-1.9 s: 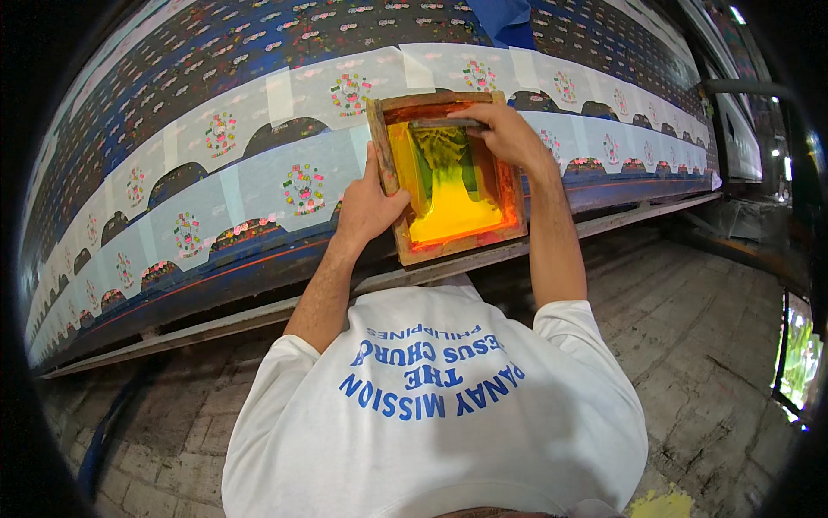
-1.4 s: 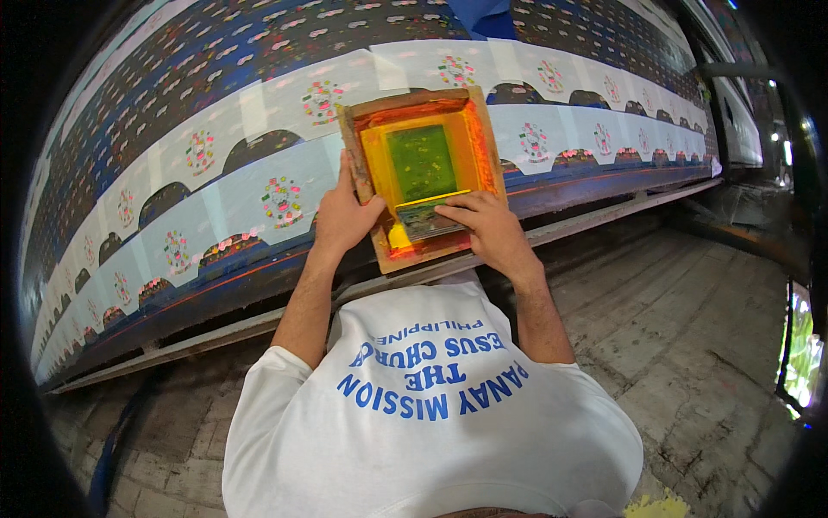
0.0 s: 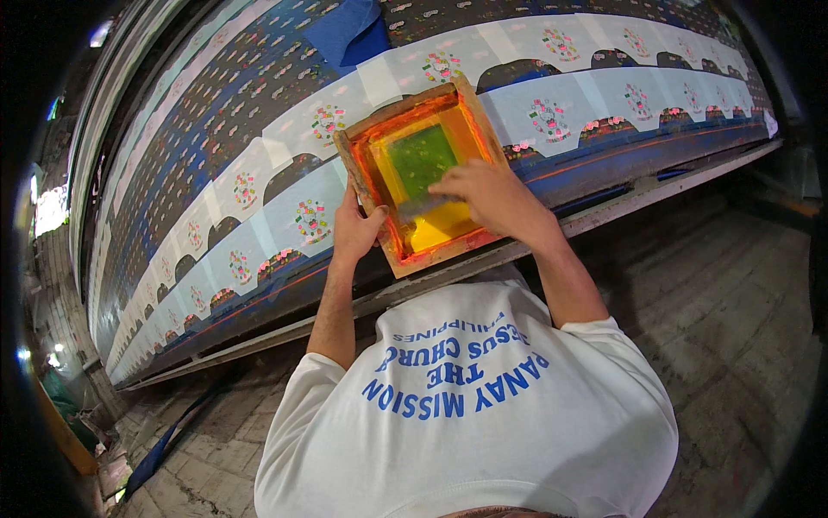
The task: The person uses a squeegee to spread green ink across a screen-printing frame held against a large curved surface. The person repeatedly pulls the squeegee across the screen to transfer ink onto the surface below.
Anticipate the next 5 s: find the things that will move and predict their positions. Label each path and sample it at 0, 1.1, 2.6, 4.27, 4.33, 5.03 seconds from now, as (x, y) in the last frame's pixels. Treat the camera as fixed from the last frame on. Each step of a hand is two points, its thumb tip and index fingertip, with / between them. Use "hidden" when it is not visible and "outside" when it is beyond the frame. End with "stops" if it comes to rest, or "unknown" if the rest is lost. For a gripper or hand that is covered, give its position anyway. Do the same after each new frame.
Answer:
wooden screen-printing frame: (423, 172) (437, 174) (529, 137) (544, 138) (546, 138) (615, 113)
ink-stained squeegee: (430, 202) (424, 129) (570, 188) (565, 176) (568, 175) (647, 145)
left hand: (381, 209)/(359, 172) (378, 185)/(361, 170) (492, 163)/(464, 126) (513, 164)/(465, 130) (512, 164)/(464, 130) (591, 128)/(556, 91)
right hand: (460, 199)/(434, 189) (461, 128)/(431, 121) (594, 189)/(575, 173) (600, 183)/(576, 166) (599, 185)/(576, 167) (659, 161)/(651, 138)

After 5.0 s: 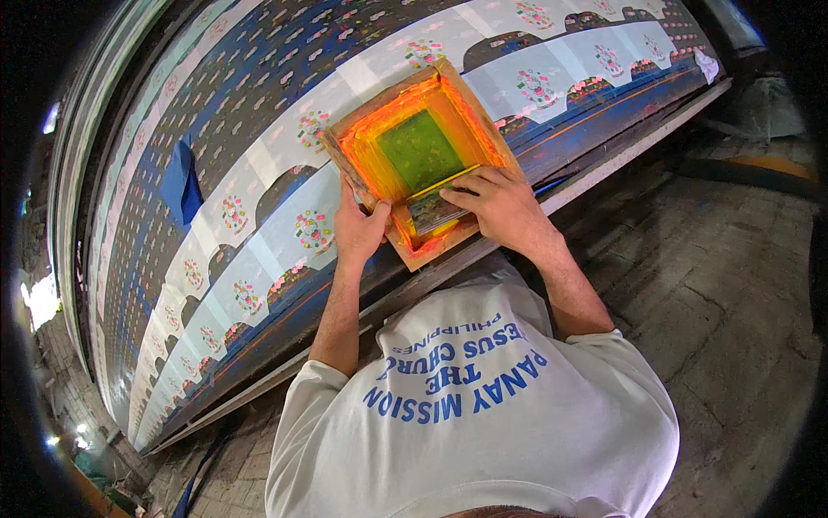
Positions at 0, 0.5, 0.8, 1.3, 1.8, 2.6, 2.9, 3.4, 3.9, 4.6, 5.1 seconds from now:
wooden screen-printing frame: (422, 162) (423, 163) (423, 160) (429, 162) (436, 160) (483, 124) (528, 106) (516, 107) (527, 104) (531, 105) (538, 97)
ink-stained squeegee: (442, 205) (449, 202) (433, 174) (445, 190) (417, 121) (516, 157) (561, 136) (539, 105) (554, 128) (543, 116) (572, 125)
left hand: (384, 201)/(345, 171) (382, 203)/(356, 174) (385, 203)/(359, 171) (395, 201)/(350, 173) (400, 198)/(355, 173) (446, 159)/(399, 129) (500, 134)/(459, 103) (489, 136)/(458, 106) (497, 134)/(451, 105) (505, 133)/(455, 105) (512, 124)/(466, 93)
right hand: (468, 214)/(446, 193) (471, 214)/(452, 197) (458, 171)/(437, 162) (481, 185)/(448, 181) (442, 116)/(416, 113) (542, 170)/(522, 147) (584, 150)/(568, 129) (565, 102)/(541, 93) (577, 131)/(557, 120) (569, 115)/(545, 105) (596, 136)/(577, 117)

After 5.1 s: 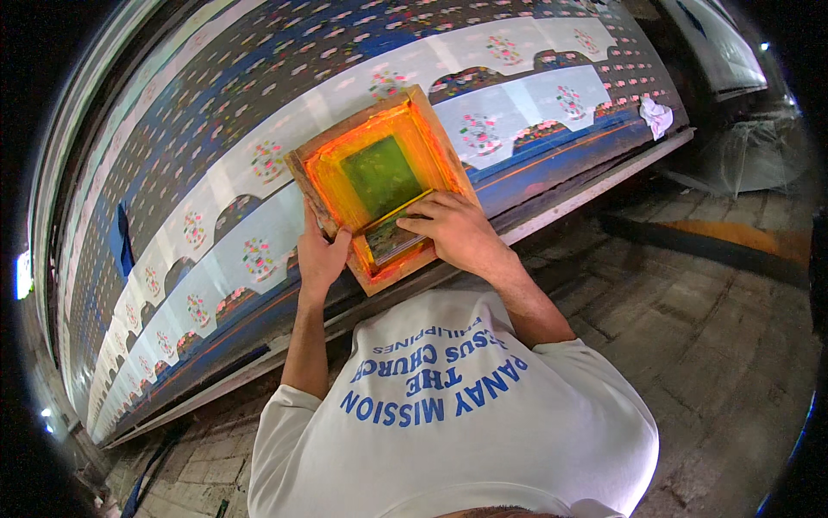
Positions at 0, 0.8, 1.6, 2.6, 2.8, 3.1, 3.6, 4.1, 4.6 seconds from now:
wooden screen-printing frame: (384, 188) (464, 150) (474, 148) (480, 142) (518, 122) (552, 117) (546, 117) (558, 113) (559, 111)
ink-stained squeegee: (399, 229) (492, 198) (499, 181) (511, 176) (547, 154) (584, 146) (584, 147) (564, 115) (550, 76)
left hand: (346, 225)/(307, 193) (424, 178)/(397, 144) (437, 176)/(395, 146) (448, 169)/(402, 138) (487, 145)/(444, 110) (526, 134)/(492, 100) (521, 135)/(493, 103) (535, 133)/(497, 105) (536, 129)/(497, 100)
right hand: (430, 239)/(405, 220) (519, 193)/(496, 183) (527, 174)/(500, 172) (536, 188)/(518, 168) (570, 167)/(554, 148) (600, 157)/(589, 139) (599, 146)/(584, 138) (584, 117)/(565, 108) (569, 78)/(551, 69)

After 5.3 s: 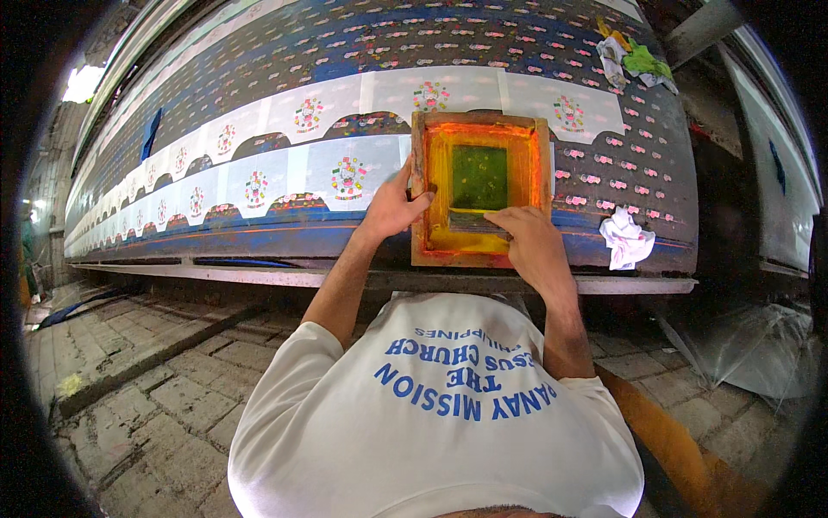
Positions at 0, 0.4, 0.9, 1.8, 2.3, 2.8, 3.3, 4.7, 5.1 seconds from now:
wooden screen-printing frame: (480, 188) (483, 188) (477, 188) (593, 191) (647, 205) (721, 231) (753, 253) (785, 234) (787, 236)
ink-stained squeegee: (480, 221) (482, 237) (487, 237) (606, 245) (651, 253) (722, 268) (754, 278) (787, 256) (791, 261)
left hand: (430, 194)/(411, 149) (431, 196)/(411, 151) (428, 196)/(413, 154) (529, 191)/(513, 158) (601, 193)/(587, 157) (697, 223)/(694, 201) (739, 236)/(740, 218) (778, 222)/(778, 208) (782, 232)/(781, 218)
right hand: (515, 236)/(491, 216) (514, 256)/(500, 219) (508, 254)/(513, 224) (619, 256)/(626, 238) (656, 264)/(670, 249) (721, 278)/(732, 271) (751, 288)/(759, 285) (785, 259)/(790, 256) (788, 263)/(793, 258)

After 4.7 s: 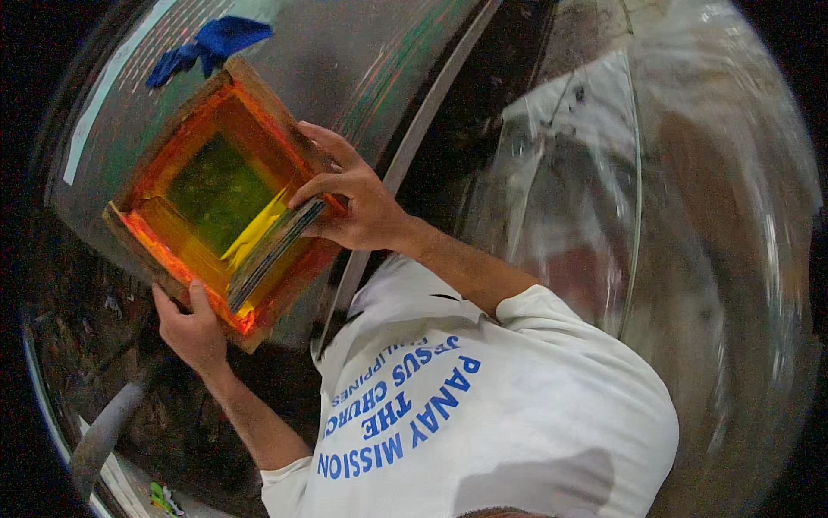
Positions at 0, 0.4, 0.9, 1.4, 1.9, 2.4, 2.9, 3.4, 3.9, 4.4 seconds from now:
wooden screen-printing frame: (226, 203) (279, 116) (294, 68) (352, 19) (380, 4) outside outside outside stops
ink-stained squeegee: (276, 254) (343, 150) (349, 87) (403, 28) (424, 17) outside outside outside outside outside
left hand: (183, 282)/(154, 275) (228, 205)/(192, 204) (258, 131)/(230, 135) (323, 67)/(298, 69) (352, 38)/(331, 41) outside (443, 0)/outside (444, 3)/outside (440, 5)/outside outside
right hand: (298, 236)/(291, 212) (365, 138)/(358, 111) (369, 77)/(361, 58) (416, 24)/(406, 12) (436, 15)/(428, 4) outside outside outside outside outside

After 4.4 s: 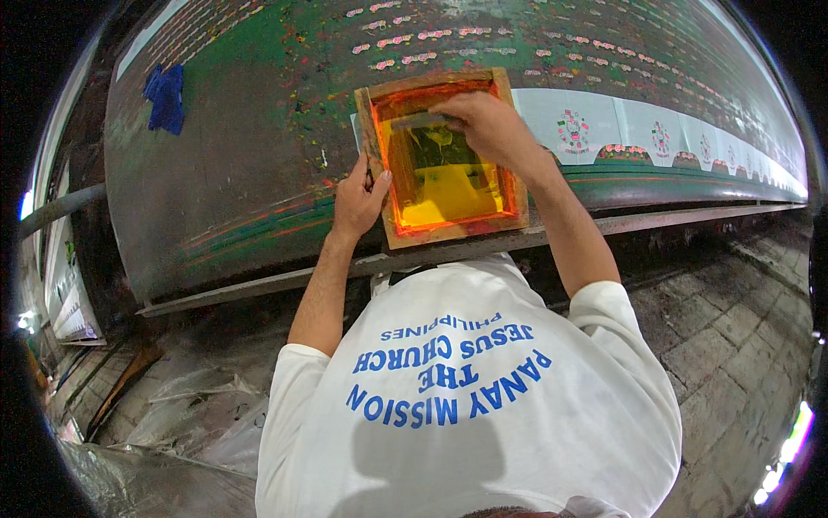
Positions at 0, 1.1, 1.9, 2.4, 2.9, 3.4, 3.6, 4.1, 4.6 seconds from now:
wooden screen-printing frame: (441, 158) (444, 161) (503, 146) (543, 144) (540, 143) (552, 146) (560, 145) (559, 148) (604, 138)
ink-stained squeegee: (430, 120) (448, 138) (529, 193) (581, 183) (559, 108) (575, 185) (569, 115) (573, 181) (623, 176)
left hand: (388, 173)/(361, 145) (386, 175)/(370, 156) (456, 172)/(423, 125) (506, 159)/(484, 119) (508, 157)/(480, 116) (517, 157)/(482, 116) (523, 156)/(486, 112) (521, 154)/(484, 114) (572, 147)/(555, 99)
right hand: (456, 125)/(436, 113) (487, 146)/(455, 128) (552, 216)/(537, 187) (593, 206)/(586, 183) (583, 121)/(567, 105) (595, 188)/(578, 171) (587, 123)/(572, 107) (596, 197)/(581, 174) (632, 199)/(630, 172)

